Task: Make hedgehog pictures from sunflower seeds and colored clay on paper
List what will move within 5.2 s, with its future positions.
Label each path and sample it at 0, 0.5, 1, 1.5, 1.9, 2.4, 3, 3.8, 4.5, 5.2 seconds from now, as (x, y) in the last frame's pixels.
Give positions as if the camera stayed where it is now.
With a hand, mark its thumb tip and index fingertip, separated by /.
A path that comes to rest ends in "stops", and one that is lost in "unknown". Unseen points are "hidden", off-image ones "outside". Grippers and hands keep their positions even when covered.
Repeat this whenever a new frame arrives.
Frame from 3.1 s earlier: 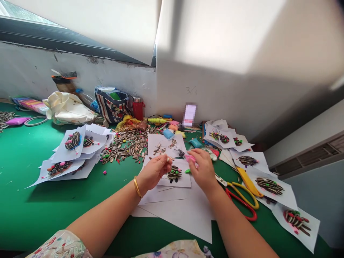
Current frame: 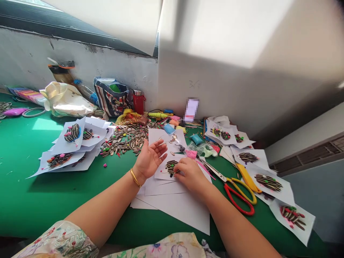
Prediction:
plastic bag of pale green clay: (207, 151) (207, 151) (207, 151) (207, 151) (207, 151) (207, 151) (207, 151) (186, 152) (180, 161) (183, 161)
left hand: (146, 139)/(162, 141) (149, 139)/(163, 143) (155, 141)/(165, 147) (156, 141)/(166, 148) (155, 140)/(165, 147) (155, 140)/(165, 147) (156, 140)/(165, 147) (172, 153)/(173, 151) (173, 159)/(173, 160) (175, 162)/(178, 159)
right hand: (175, 174)/(175, 174) (175, 174)/(174, 171) (175, 173)/(176, 173) (174, 172)/(175, 171) (175, 172)/(177, 169) (175, 172)/(175, 171) (187, 158)/(186, 159) (190, 156)/(186, 151) (177, 166)/(177, 156) (182, 162)/(181, 160)

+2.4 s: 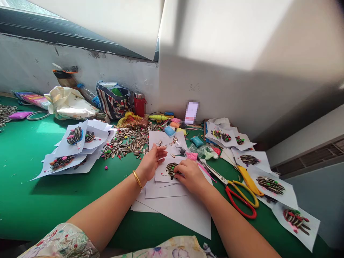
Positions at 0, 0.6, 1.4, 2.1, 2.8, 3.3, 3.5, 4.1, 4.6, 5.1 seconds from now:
plastic bag of pale green clay: (209, 153) (209, 153) (187, 154) (181, 164) (184, 164) (182, 166) (181, 165) (183, 165) (186, 165) (187, 165)
left hand: (156, 143)/(165, 149) (157, 143)/(166, 149) (173, 156)/(174, 153) (174, 161)/(173, 162) (175, 164)/(178, 162) (177, 167)/(179, 163) (176, 167)/(178, 164) stops
right hand: (176, 175)/(175, 174) (187, 160)/(187, 162) (191, 158)/(187, 153) (178, 169)/(178, 159) (182, 164)/(181, 163) (181, 168)/(180, 165) (179, 167)/(178, 165) (180, 167)/(180, 165) (180, 166)/(183, 165) (181, 165)/(185, 164)

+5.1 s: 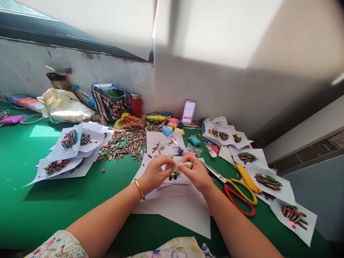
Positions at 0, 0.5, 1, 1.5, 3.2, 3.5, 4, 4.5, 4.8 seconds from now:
plastic bag of pale green clay: (185, 165) (184, 164) (183, 164) (185, 165) hidden (204, 152) (207, 156) stops
left hand: (174, 166)/(176, 167) (171, 161)/(172, 158) (174, 165)/(175, 166) (175, 166)/(178, 165) (171, 157)/(170, 158) (168, 153)/(171, 158) (166, 152)/(169, 156) (170, 157)/(170, 154) (171, 158)/(172, 155)

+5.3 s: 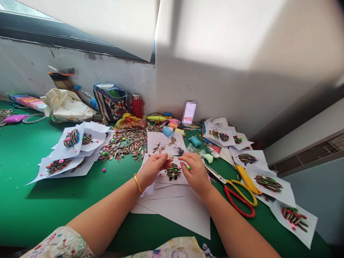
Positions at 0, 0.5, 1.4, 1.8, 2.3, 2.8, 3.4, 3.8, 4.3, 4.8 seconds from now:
bright green clay lump: (189, 168) (189, 168) (189, 168) (189, 168) (189, 168) (189, 168) (193, 172) (197, 169) (197, 169) (192, 172)
left hand: (170, 154)/(172, 162) (171, 158)/(171, 168) (166, 163)/(169, 165) (166, 163)/(169, 165) (165, 163)/(169, 165) (158, 156)/(161, 155) (158, 160)/(158, 160) (155, 155)/(157, 155) (156, 152)/(158, 151) (156, 156)/(155, 155)
right hand: (183, 163)/(177, 159) (173, 164)/(171, 161) (175, 162)/(172, 161) (173, 162)/(170, 162) (174, 163)/(169, 163) (190, 161)/(186, 160) (188, 170)/(187, 169) (193, 167)/(192, 169) (189, 167)/(190, 167) (187, 173)/(184, 168)

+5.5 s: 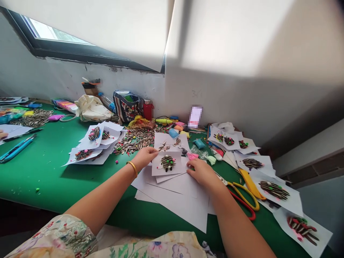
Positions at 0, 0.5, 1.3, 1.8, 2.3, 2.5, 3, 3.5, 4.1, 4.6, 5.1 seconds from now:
paper card with seed and green clay hedgehog: (167, 163) (160, 143) (185, 144) (237, 142) (241, 145) stops
bright green clay lump: (191, 168) (190, 166) (194, 170) (194, 170) (194, 170) (194, 170) (193, 168) (186, 159) (189, 162) (187, 164) (189, 162)
small blank white paper card: (169, 177) (169, 177) (169, 177) (169, 177) (169, 177) (169, 177) (170, 166) (168, 162) (157, 140) (173, 163) (178, 162)
left hand: (159, 154)/(159, 155) (150, 145)/(147, 145) (178, 151)/(174, 147) (165, 143)/(165, 144) (166, 145)/(167, 146) (175, 156)/(174, 154) (179, 181)/(182, 175) (182, 184)/(186, 182) (163, 146)/(164, 149) (183, 199)/(187, 184) (179, 184)/(186, 177)
right hand: (189, 170)/(188, 167) (187, 169)/(187, 167) (190, 156)/(187, 154) (231, 150)/(235, 149) (234, 151)/(236, 150) (227, 152)/(232, 149) (195, 168)/(193, 167) (188, 155)/(187, 156) (192, 164)/(188, 161) (191, 166)/(186, 161) (215, 167)/(211, 166)

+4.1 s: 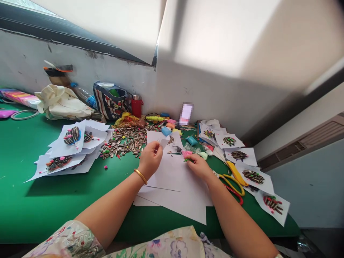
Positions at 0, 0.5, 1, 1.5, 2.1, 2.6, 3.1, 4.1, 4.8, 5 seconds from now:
small blank white paper card: (158, 141) (173, 163) (177, 162) (177, 162) (177, 173) (173, 176) (168, 181) stops
black pen: (202, 166) (202, 166) (202, 166) (202, 166) (198, 162) (202, 170) (176, 159) (184, 164) (187, 162) (183, 169)
left hand: (160, 147)/(161, 149) (183, 198)/(184, 182) (177, 184)/(183, 175) (177, 181)/(181, 172) (172, 177)/(175, 165) (165, 172)/(168, 166) stops
right hand: (188, 162)/(184, 159) (186, 163)/(181, 159) (208, 163)/(205, 162) (202, 166)/(201, 167) (204, 167)/(201, 163) (205, 169)/(198, 163) (180, 157)/(178, 154) (184, 159)/(180, 160) (184, 159)/(182, 160) (173, 168)/(171, 166)

